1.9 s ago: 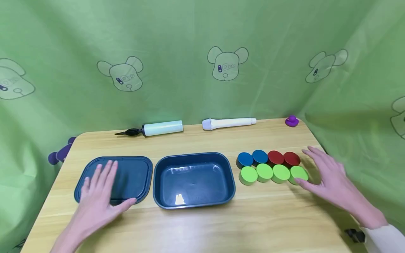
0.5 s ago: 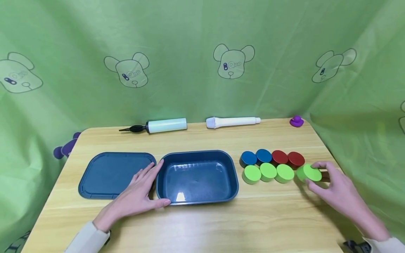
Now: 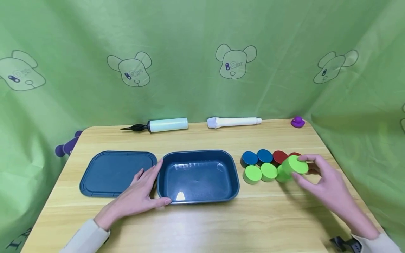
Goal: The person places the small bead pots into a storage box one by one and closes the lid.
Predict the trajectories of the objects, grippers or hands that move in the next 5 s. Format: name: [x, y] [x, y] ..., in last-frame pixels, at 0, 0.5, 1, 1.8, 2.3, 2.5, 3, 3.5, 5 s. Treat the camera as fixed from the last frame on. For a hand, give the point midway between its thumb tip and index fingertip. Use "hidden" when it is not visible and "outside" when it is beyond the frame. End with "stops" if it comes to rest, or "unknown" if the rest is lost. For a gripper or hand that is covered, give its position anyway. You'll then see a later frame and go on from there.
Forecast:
small green bead pot: [296, 166] [269, 162] [240, 158] [198, 164] [184, 166] [180, 166] [176, 168] stops
right hand: [303, 167] [278, 163] [250, 160] [207, 165] [194, 167] [190, 168] [185, 169] [185, 168] [212, 155]

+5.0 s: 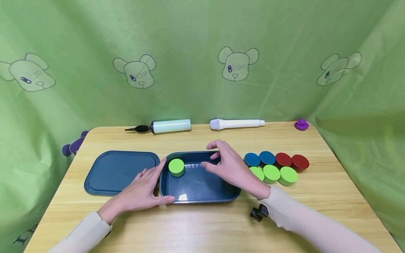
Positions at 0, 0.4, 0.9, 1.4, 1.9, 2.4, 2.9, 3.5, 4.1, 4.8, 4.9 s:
small green bead pot: [289, 176] [289, 176] [289, 176] [289, 176] [289, 176] [289, 176] [289, 176] [290, 179] [296, 175] [288, 166] [286, 164]
right hand: [214, 155] [232, 156] [251, 159] [279, 158] [292, 163] [295, 173] [290, 173] [292, 174] [299, 170] [295, 161] [292, 158]

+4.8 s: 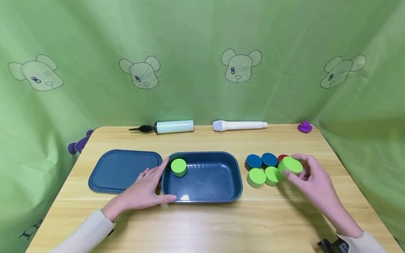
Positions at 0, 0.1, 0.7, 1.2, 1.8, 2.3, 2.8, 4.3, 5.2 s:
small green bead pot: [290, 167] [288, 165] [271, 158] [254, 158] [230, 162] [210, 165] [202, 166] [193, 167] [194, 168]
right hand: [298, 163] [295, 160] [280, 156] [262, 158] [239, 163] [220, 165] [212, 166] [207, 168] [216, 163]

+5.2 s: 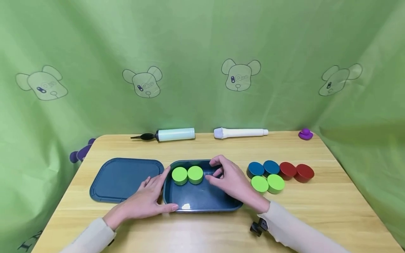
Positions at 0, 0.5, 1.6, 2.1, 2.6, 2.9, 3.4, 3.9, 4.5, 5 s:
small green bead pot: [275, 183] [275, 183] [275, 183] [275, 183] [276, 184] [277, 184] [281, 181] [280, 176] [269, 170] [255, 166]
right hand: [217, 170] [235, 168] [276, 173] [281, 180] [279, 181] [279, 182] [285, 178] [285, 172] [274, 167] [261, 164]

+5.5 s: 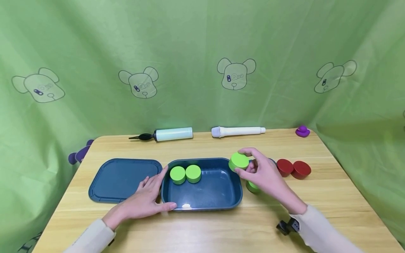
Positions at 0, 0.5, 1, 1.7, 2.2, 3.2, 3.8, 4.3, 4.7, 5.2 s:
small green bead pot: [239, 162] [225, 165] [217, 168] [210, 172] stops
right hand: [246, 161] [234, 167] [227, 171] [220, 175] [218, 176] [226, 171] [237, 167] [250, 167] [258, 171] [261, 179]

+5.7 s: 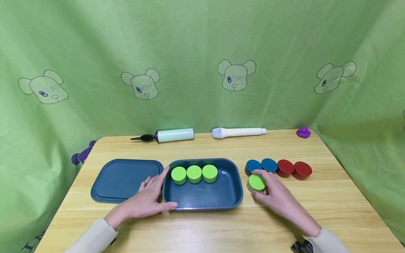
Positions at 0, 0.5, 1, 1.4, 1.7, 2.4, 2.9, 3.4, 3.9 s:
small green bead pot: [256, 183] [256, 185] [257, 181] [257, 176] [251, 172] [237, 168] [228, 171] [225, 173] [226, 175]
right hand: [261, 181] [263, 182] [265, 179] [264, 173] [258, 171] [244, 166] [235, 169] [233, 172] [233, 172]

